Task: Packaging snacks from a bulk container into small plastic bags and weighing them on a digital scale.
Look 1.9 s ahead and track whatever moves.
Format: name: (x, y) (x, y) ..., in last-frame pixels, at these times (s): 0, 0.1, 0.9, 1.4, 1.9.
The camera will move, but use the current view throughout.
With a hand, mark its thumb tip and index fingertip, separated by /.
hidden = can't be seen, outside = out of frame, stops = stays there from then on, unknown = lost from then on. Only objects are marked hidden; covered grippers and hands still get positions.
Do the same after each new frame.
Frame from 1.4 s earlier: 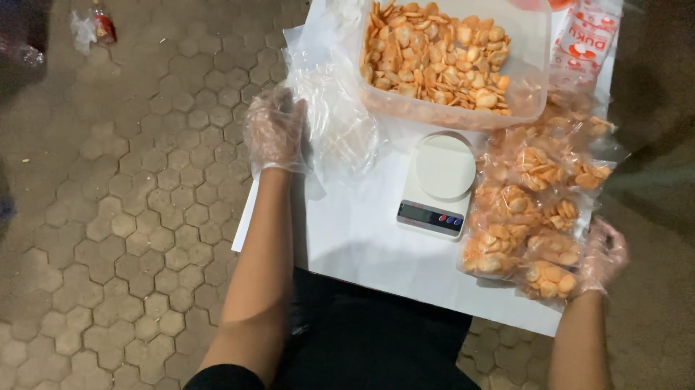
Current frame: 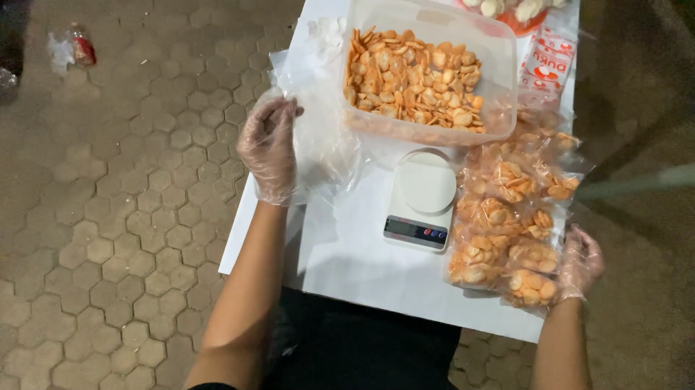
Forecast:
small clear plastic bag: (320, 132) (323, 128) (485, 64) (478, 92) (485, 79)
left hand: (294, 108)/(286, 102) (302, 101)/(282, 83) (451, 64)/(449, 59) (470, 93)/(474, 75) (456, 81)/(439, 82)
right hand: (573, 236)/(574, 230) (572, 235)/(575, 228) (519, 105)/(554, 68) (485, 98)/(494, 94) (518, 82)/(528, 79)

